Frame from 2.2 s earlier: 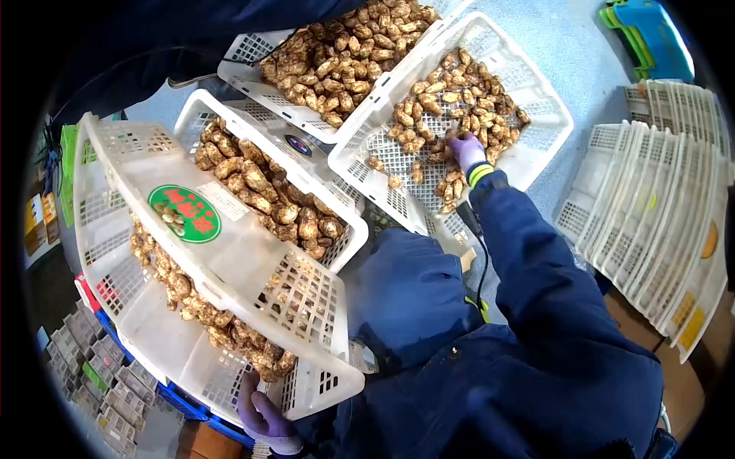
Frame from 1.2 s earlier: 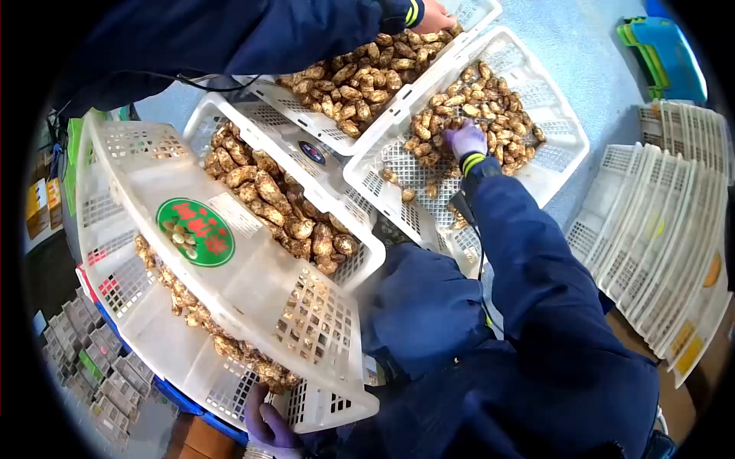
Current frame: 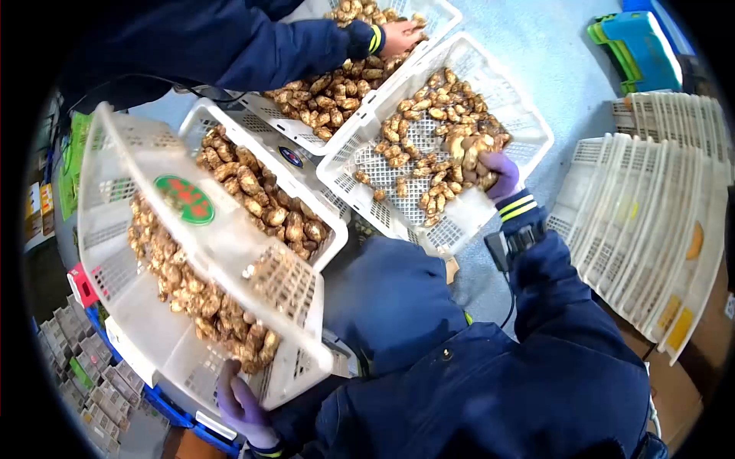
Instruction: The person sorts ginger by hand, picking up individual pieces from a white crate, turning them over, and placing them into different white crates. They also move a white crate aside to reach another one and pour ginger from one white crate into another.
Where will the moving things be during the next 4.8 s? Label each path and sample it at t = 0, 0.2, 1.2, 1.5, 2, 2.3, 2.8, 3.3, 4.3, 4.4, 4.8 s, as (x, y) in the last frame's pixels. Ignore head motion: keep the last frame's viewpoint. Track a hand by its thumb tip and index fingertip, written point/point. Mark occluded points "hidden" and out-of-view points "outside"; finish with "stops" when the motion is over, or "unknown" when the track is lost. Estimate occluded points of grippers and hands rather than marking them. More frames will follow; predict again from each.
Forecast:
white crate with a few ginger pieces: hidden hidden (246, 362) (254, 346) (247, 356) (244, 364) (234, 365) (233, 399) hidden hidden hidden
handful of ginger: (473, 163) (484, 191) outside outside (214, 439) (215, 454) hidden hidden hidden hidden hidden
handful of ginger: hidden hidden hidden hidden hidden hidden hidden (522, 260) (515, 261) (501, 229) (482, 217)
left hand: (234, 382)/(227, 365) (233, 386)/(223, 369) (303, 373)/(307, 368) (319, 361)/(316, 353) (298, 372)/(298, 364) (300, 376)/(300, 370) (281, 365)/(286, 362) (217, 412)/(220, 401) (227, 384)/(215, 359) (230, 382)/(221, 360) (235, 379)/(226, 361)
right hand: (483, 156)/(468, 146) (511, 196)/(477, 164) outside outside (227, 445)/(217, 437) (214, 454)/(201, 444) (512, 352)/(513, 310) (532, 235)/(511, 228) (516, 235)/(507, 213) (501, 204)/(493, 171) (416, 98)/(398, 84)

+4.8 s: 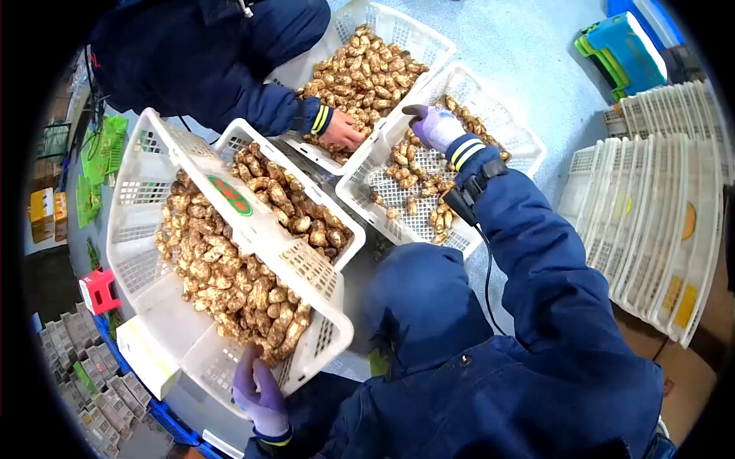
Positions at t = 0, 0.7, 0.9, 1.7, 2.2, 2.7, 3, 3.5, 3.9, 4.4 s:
handful of ginger: (482, 222) (464, 217) (477, 196) (460, 182) (517, 202) (438, 175) (458, 178) (493, 183) (454, 162) (438, 168)
right hand: (419, 121)/(404, 111) (458, 202)/(452, 197) (479, 184)/(473, 179) (467, 184)/(459, 157) (531, 206)/(516, 169) (432, 176)/(438, 168) (411, 170)/(422, 162) (498, 162)/(486, 166) (462, 170)/(463, 155) (453, 129)/(446, 107)

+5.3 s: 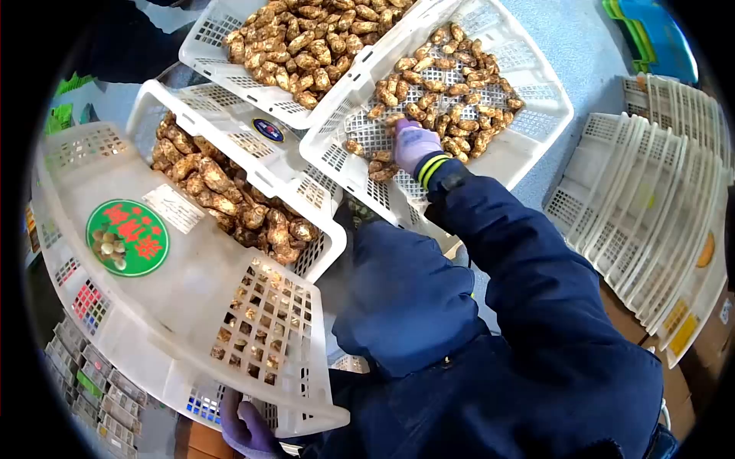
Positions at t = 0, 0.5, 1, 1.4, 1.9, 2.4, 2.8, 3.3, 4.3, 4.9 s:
white crate with a few ginger pieces: hidden hidden hidden hidden (233, 370) (233, 370) (233, 370) (231, 358) (263, 349) (263, 349)
handful of ginger: (396, 126) (401, 138) (417, 163) (471, 178) (297, 415) (280, 400) (256, 355) (245, 346) stops
small ginger piece: hidden hidden hidden hidden hidden hidden hidden hidden (238, 256) (195, 353)
left hand: (239, 406)/(229, 386) (241, 403)/(231, 383) (243, 403)/(230, 383) (231, 419)/(215, 402) outside outside/(244, 457) (242, 405)/(243, 387) (250, 333)/(254, 321) (256, 264)/(258, 261) (204, 338)/(189, 344)
right hand: (399, 143)/(401, 126) (406, 151)/(405, 136) (410, 145)/(401, 136) (525, 199)/(468, 168) outside outside (231, 432)/(206, 420) (229, 423)/(213, 413) (234, 408)/(221, 388) (230, 411)/(217, 391)

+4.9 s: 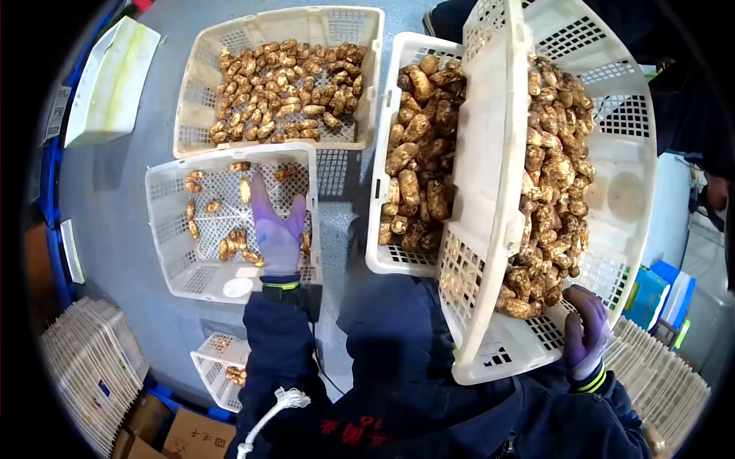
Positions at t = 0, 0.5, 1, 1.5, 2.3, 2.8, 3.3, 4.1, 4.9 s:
cream crate of small ginger: (281, 86) (284, 86) (286, 142) (281, 137) stops
knobby ginger piece: hidden hidden hidden hidden hidden hidden hidden (272, 99) (277, 200)
left hand: (301, 194)/(262, 172) (341, 162)/(314, 146) (351, 233)/(330, 215) (261, 143)/(236, 130) (257, 122)/(243, 113) (261, 100)/(239, 92) (282, 108)/(269, 100) (295, 109)/(281, 108) (272, 214)/(264, 164)

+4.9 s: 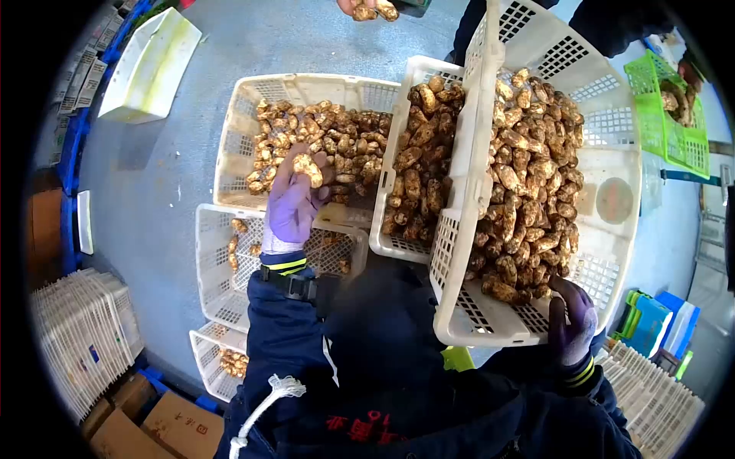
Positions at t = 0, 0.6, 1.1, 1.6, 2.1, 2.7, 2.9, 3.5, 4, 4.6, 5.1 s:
knobby ginger piece: (308, 170) (298, 184) (276, 180) hidden hidden hidden hidden hidden hidden hidden hidden
left hand: (303, 175)/(302, 145) (301, 195)/(292, 165) (285, 194)/(271, 182) (368, 241)/(358, 217) (369, 241)/(357, 216) (369, 241)/(358, 216) (369, 241)/(358, 216) (379, 259)/(353, 234) (369, 249)/(360, 236) (379, 228)/(376, 223) (361, 171)/(365, 157)

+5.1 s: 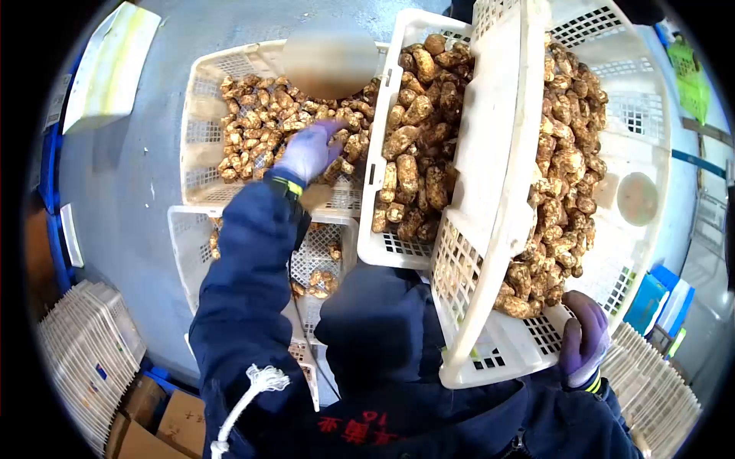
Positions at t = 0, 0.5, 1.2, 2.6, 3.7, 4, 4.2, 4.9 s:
plump ginger piece: hidden hidden hidden (285, 115) (262, 183) (262, 217) (240, 377) outside
left hand: (344, 152)/(348, 134) (348, 143)/(342, 128) (318, 144)/(307, 136) (282, 88)/(299, 76) (237, 158)/(253, 154) (236, 230)/(246, 179) (234, 404)/(193, 333) outside
right hand: (573, 325)/(574, 300) (572, 324)/(573, 298) (571, 322)/(571, 297) (570, 322)/(570, 298) (576, 327)/(577, 304) (579, 336)/(582, 314) (584, 346)/(588, 328) (594, 351)/(598, 334)

